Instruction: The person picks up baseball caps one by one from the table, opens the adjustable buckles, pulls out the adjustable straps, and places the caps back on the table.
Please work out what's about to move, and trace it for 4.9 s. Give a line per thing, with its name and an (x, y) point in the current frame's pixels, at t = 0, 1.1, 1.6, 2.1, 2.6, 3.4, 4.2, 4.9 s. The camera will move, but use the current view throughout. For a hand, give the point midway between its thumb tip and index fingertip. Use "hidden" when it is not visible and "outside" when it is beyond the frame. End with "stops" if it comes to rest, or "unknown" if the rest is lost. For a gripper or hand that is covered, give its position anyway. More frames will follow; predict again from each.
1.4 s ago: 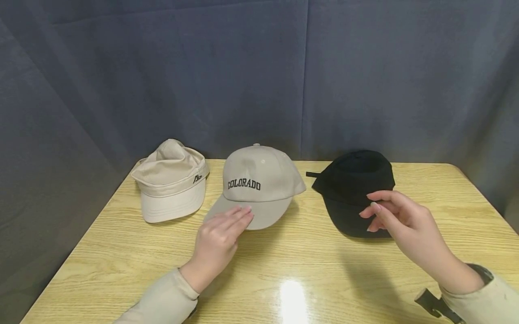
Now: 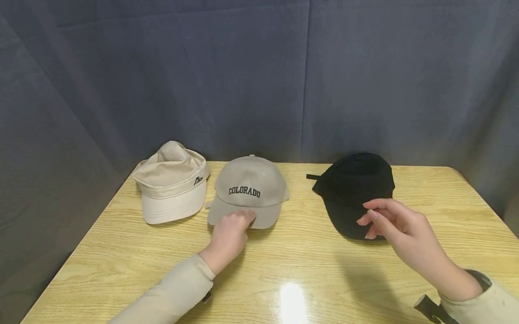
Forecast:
gray COLORADO baseball cap: (247, 191) (243, 179) (243, 184) stops
cream cap with black logo and metal buckle: (172, 183) (172, 183) (172, 183) (172, 183) (172, 183) (172, 183) (169, 180) (147, 164)
left hand: (248, 218) (250, 201) (236, 205) (213, 204) (197, 204) (187, 200) (180, 197) (147, 195)

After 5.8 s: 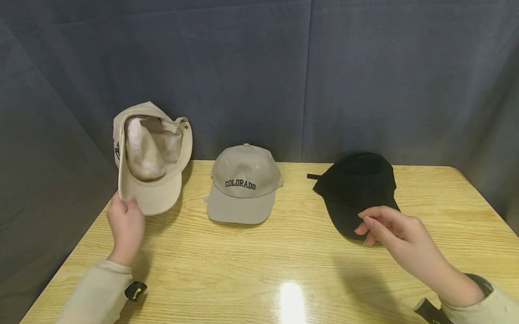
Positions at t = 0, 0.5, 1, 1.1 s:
cream cap with black logo and metal buckle: (152, 159) (169, 155) (187, 155) (188, 156)
left hand: (138, 188) (153, 189) (170, 195) (171, 195)

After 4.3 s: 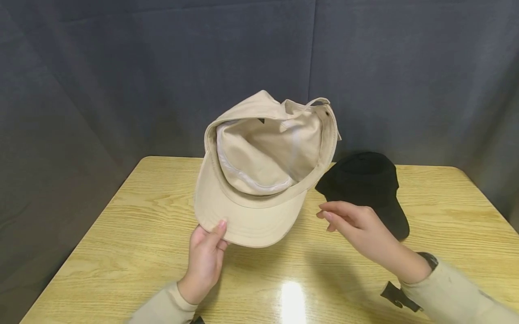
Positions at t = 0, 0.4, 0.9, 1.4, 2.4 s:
cream cap with black logo and metal buckle: (264, 170) (270, 171) (285, 175) (297, 174) (311, 170)
left hand: (229, 213) (233, 214) (243, 219) (251, 224) (246, 203)
right hand: (319, 209) (312, 209) (312, 214) (318, 214) (349, 203)

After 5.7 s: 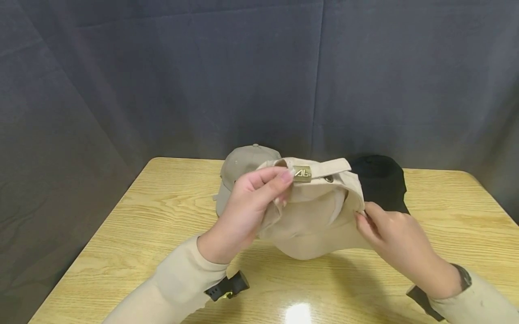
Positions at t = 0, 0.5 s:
cream cap with black logo and metal buckle: (312, 206) (300, 197)
right hand: (358, 215) (339, 179)

